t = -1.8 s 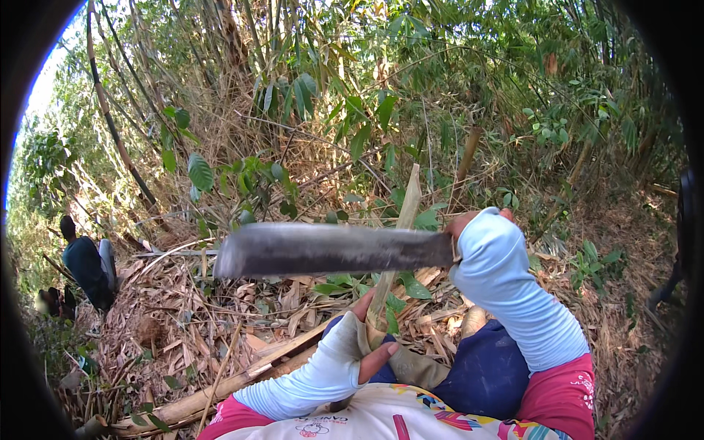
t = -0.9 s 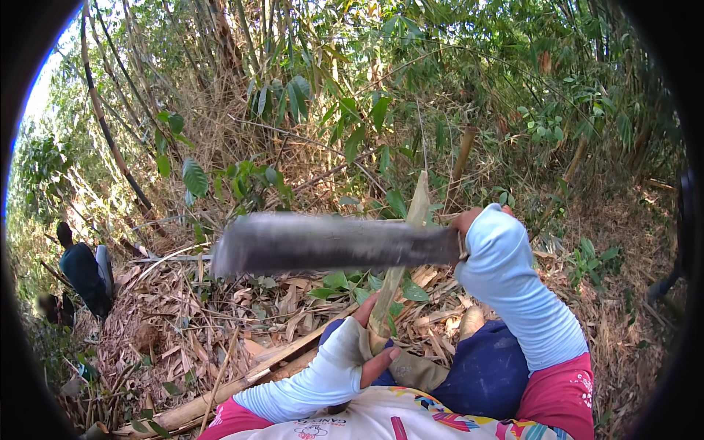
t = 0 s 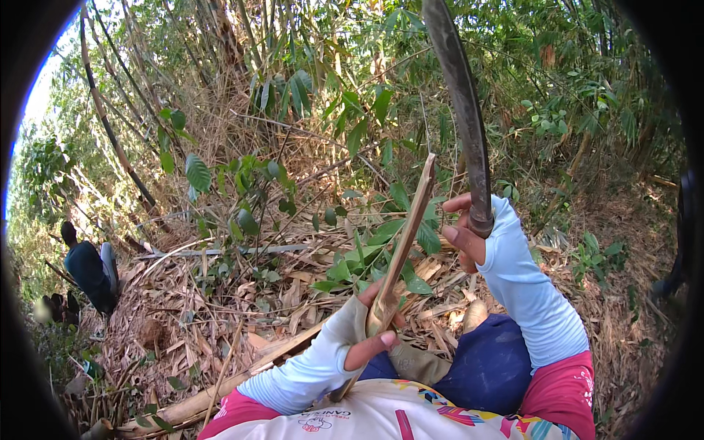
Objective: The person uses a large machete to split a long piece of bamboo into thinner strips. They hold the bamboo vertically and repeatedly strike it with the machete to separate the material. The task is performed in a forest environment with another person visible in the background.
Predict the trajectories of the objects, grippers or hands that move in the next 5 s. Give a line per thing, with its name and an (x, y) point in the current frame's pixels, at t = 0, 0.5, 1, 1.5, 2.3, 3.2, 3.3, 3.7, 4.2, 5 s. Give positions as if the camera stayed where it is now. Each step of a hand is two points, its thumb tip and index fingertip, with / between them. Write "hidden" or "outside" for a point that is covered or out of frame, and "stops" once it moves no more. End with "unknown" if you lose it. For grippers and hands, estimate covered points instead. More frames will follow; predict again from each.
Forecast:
large machete: (469, 121) (426, 131) (446, 146) (417, 166) (422, 143) (405, 185) (357, 202) (328, 320) (326, 318) (327, 324)
pointed bamboo strip: (389, 293) (365, 282) (302, 283) (257, 297) (284, 290) (323, 329) (329, 325) (347, 290) (353, 284) (356, 286)
left hand: (395, 337)/(388, 286) (357, 313)/(376, 272) (286, 274)/(313, 244) (213, 222)/(232, 213) (276, 240)/(282, 235) (331, 268)/(336, 263) (339, 273)/(338, 260) (349, 288)/(350, 264) (365, 307)/(359, 275) (384, 328)/(370, 294)
right hand: (445, 231)/(452, 214) (416, 251)/(423, 230) (429, 234)/(437, 214) (421, 253)/(427, 227) (436, 237)/(442, 217) (424, 251)/(432, 229) (411, 262)/(420, 246) (414, 290)/(400, 275) (407, 283)/(400, 274) (407, 284)/(400, 271)

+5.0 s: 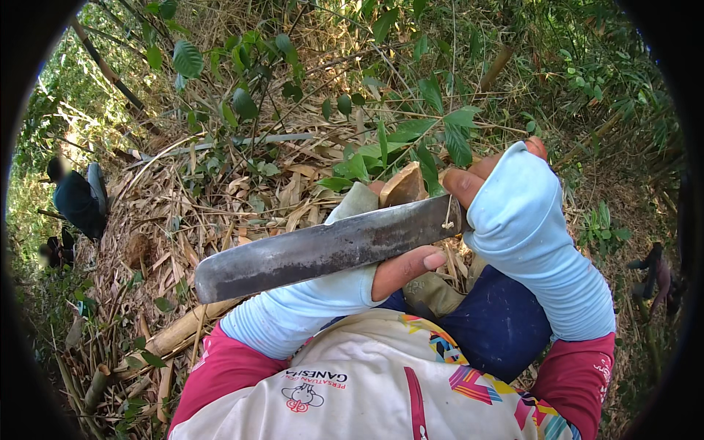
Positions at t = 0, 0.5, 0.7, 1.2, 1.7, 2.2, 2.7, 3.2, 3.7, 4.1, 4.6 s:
large machete: (350, 244) (353, 250) (353, 245) (354, 251) (352, 257) (350, 248) (348, 255) (351, 265) (352, 251) (350, 262) (358, 250)
pointed bamboo strip: (400, 192) (402, 197) (403, 193) (411, 196) (412, 200) (404, 194) (422, 199) (422, 206) (422, 201) (438, 205) (429, 198)
left hand: (437, 261)/(416, 208) (441, 252)/(425, 208) (443, 250)/(426, 210) (452, 261)/(430, 203) (453, 259)/(427, 207) (440, 256)/(424, 220) (454, 258)/(439, 212) (459, 261)/(435, 214) (465, 255)/(441, 206) (465, 260)/(454, 219) (463, 250)/(443, 209)
right hand: (469, 202)/(463, 183) (469, 202)/(464, 184) (471, 198)/(466, 180) (469, 206)/(466, 188) (467, 207)/(465, 192) (467, 205)/(463, 184) (470, 206)/(467, 188) (469, 210)/(469, 193) (474, 208)/(473, 185) (476, 210)/(477, 189) (474, 195)/(475, 176)

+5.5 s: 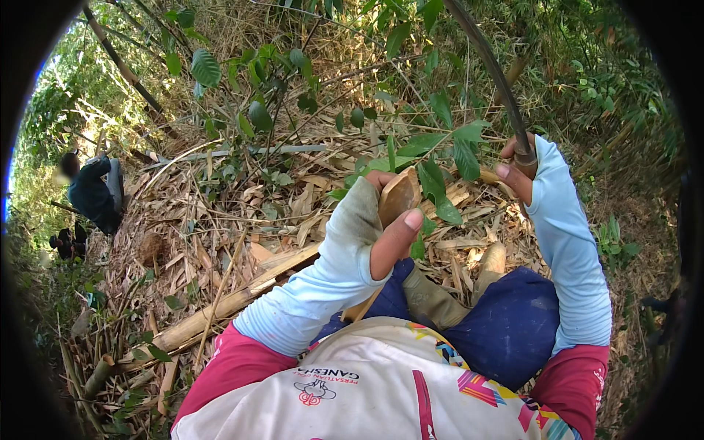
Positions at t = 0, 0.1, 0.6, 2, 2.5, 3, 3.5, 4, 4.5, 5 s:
large machete: (493, 68) (481, 73) (350, 247) (346, 262) (348, 258) (355, 264) (357, 265) (362, 259) (364, 249) (361, 266)
left hand: (418, 214)/(397, 188) (417, 213)/(398, 185) (432, 262)/(404, 198) (440, 273)/(419, 222) (437, 280)/(429, 224) (434, 281)/(421, 218) (438, 274)/(426, 232) (447, 273)/(432, 234) (440, 263)/(421, 213) (440, 280)/(423, 227)
right hand: (495, 166)/(508, 154) (486, 175)/(498, 160) (466, 231)/(456, 201) (453, 230)/(459, 211) (467, 233)/(458, 208) (471, 235)/(464, 210) (470, 225)/(466, 203) (474, 221)/(472, 201) (481, 220)/(478, 197) (474, 224)/(477, 212)

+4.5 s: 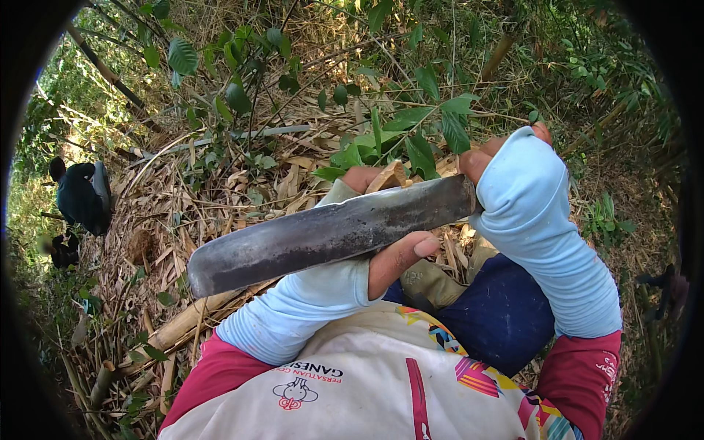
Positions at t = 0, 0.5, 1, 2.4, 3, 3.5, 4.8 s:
large machete: (352, 228) (349, 246) (353, 237) (352, 220) (426, 53) (442, 46) (341, 222)
pointed bamboo strip: (386, 179) (394, 193) (396, 186) (390, 175) (379, 212) (342, 180) (347, 177)
left hand: (436, 241)/(413, 185) (436, 259)/(416, 201) (447, 246)/(431, 197) (432, 242)/(409, 188) (418, 217)/(387, 193) (361, 171)/(345, 151) (363, 209)/(349, 162)
right hand: (479, 193)/(474, 168) (471, 197)/(474, 185) (478, 192)/(473, 165) (480, 191)/(473, 161) (496, 125)/(503, 111) (473, 147)/(485, 129) (475, 207)/(465, 177)

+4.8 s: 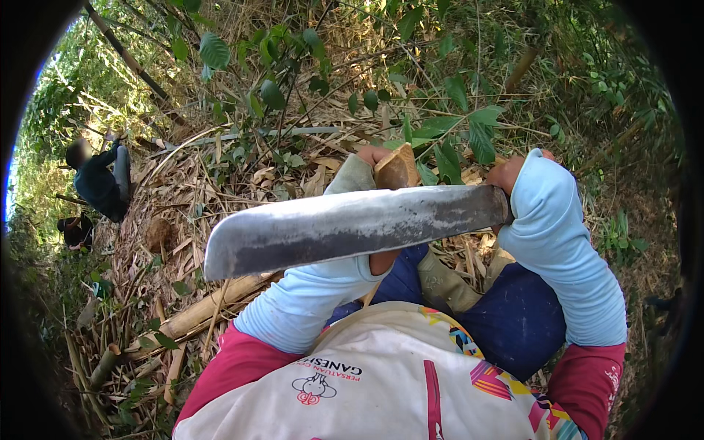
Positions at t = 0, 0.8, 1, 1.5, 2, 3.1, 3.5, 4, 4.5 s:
large machete: (376, 221) (381, 243) (381, 240) (381, 237) (380, 247) (379, 257) (378, 256) (379, 254) (379, 260)
pointed bamboo strip: (396, 176) (411, 189) (409, 187) (408, 185) (418, 191) (429, 199) stops
left hand: (412, 205)/(397, 162) (455, 274)/(428, 176) (453, 274)/(423, 173) (456, 262)/(416, 177) (460, 276)/(441, 187) (467, 286)/(455, 196) (472, 282)/(456, 196) (474, 268)/(464, 200) (478, 262)/(454, 194)
right hand: (502, 214)/(495, 185) (505, 213)/(498, 191) (495, 198)/(498, 195) (496, 187)/(499, 195) (500, 202)/(499, 197) (495, 216)/(506, 211) (492, 216)/(502, 209) (493, 210)/(503, 205) (493, 218)/(496, 207)

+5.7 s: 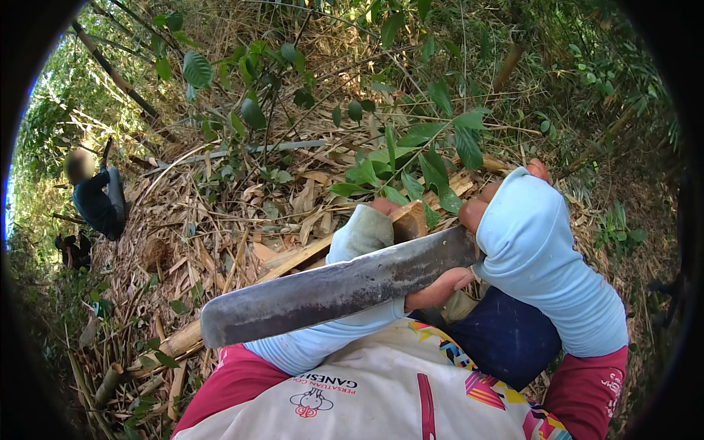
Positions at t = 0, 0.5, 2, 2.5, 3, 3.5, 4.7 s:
large machete: (359, 283) (360, 279) (364, 252) (438, 60) (359, 202) (364, 251) (369, 157)
pointed bamboo strip: (408, 223) (410, 223) (415, 209) (409, 228) (393, 239) (405, 202) (416, 224)
left hand: (460, 284)/(431, 209) (460, 278)/(442, 214) (471, 271)/(443, 216) (459, 252)/(414, 227) (440, 246)/(414, 192) (453, 277)/(427, 206) (464, 232)/(433, 200)
right hand: (477, 236)/(481, 224) (480, 229)/(482, 217) (484, 213)/(482, 195) (506, 171)/(510, 150) (487, 206)/(492, 184) (489, 230)/(480, 204) (498, 191)/(496, 155)

